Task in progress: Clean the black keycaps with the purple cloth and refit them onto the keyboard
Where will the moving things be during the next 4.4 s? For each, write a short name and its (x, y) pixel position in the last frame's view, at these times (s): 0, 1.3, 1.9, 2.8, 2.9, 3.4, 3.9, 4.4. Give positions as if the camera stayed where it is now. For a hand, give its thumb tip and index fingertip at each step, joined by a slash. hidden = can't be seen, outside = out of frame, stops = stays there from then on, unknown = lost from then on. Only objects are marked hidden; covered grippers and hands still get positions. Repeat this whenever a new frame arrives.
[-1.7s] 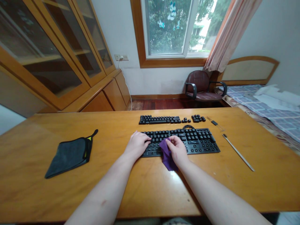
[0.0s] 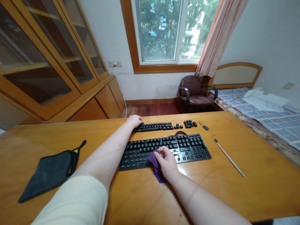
left hand: (143, 122)/(142, 121) (149, 154)/(149, 148) (151, 155)/(149, 151) (152, 157)/(152, 152) (151, 157)/(151, 151) (152, 157)/(149, 154) stops
right hand: (155, 152)/(156, 154) (156, 150)/(157, 151) (153, 154)/(152, 149) (153, 153)/(154, 151) (153, 153)/(153, 151) (152, 157)/(151, 153) (153, 155)/(154, 151) (152, 157)/(151, 155)

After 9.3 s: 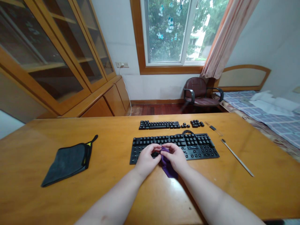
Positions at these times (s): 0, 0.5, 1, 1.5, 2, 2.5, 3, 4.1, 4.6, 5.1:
black keycap: hidden (161, 147) (161, 148) (141, 142) (147, 146) hidden hidden hidden hidden hidden
left hand: (160, 155)/(161, 148) (160, 151)/(159, 146) (159, 150)/(161, 146) (142, 142)/(144, 140) (145, 147)/(150, 145) (146, 147)/(150, 146) stops
right hand: (162, 152)/(163, 146) (165, 147)/(165, 143) (163, 149)/(164, 145) stops

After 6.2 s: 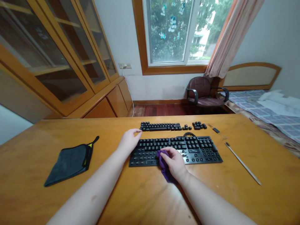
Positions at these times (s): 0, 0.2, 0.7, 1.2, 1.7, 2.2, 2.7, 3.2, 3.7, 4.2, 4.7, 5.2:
black keycap: hidden hidden hidden hidden (158, 144) (160, 145) (162, 147) (162, 148) (163, 149) (163, 153) (161, 149) (161, 147)
left hand: (141, 132)/(142, 132) (144, 120)/(144, 120) (149, 123)/(148, 122) (156, 117)/(154, 117) (157, 144)/(156, 143) (162, 147)/(162, 145) (161, 149)/(162, 145) (161, 149)/(163, 144) (162, 152)/(163, 147) (162, 155)/(163, 150) (161, 152)/(161, 146) (161, 150)/(161, 146)
right hand: (162, 153)/(161, 150) (161, 152)/(161, 150) (162, 151)/(161, 149) (162, 151)/(161, 149) (166, 148)/(164, 144) (169, 147)/(166, 145) (165, 149)/(163, 144) (167, 147)/(165, 145) (165, 150)/(168, 144) (166, 152)/(164, 144) (169, 146)/(171, 143) (165, 151)/(166, 147)

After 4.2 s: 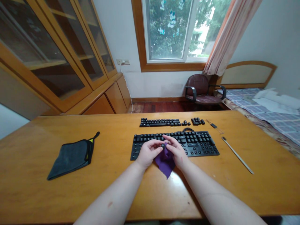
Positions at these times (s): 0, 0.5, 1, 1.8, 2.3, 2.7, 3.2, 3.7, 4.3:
purple cloth: (165, 161) (167, 154) (165, 156) stops
right hand: (167, 145)/(165, 138) (169, 140)/(171, 137) (165, 145)/(166, 142) (165, 147)/(163, 143) (166, 144)/(164, 145) (166, 143)/(166, 142) (165, 144)/(165, 142) (164, 146)/(162, 141) (165, 146)/(163, 144)

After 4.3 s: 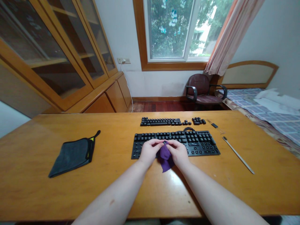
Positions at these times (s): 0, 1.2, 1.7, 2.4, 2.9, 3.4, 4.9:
black keycap: (165, 142) hidden hidden hidden (138, 136) (143, 142) hidden
left hand: (163, 144)/(164, 141) (165, 146)/(165, 144) (164, 145)/(165, 142) (166, 146)/(165, 142) (138, 139)/(140, 135) (143, 143)/(145, 139) (144, 143)/(145, 142)

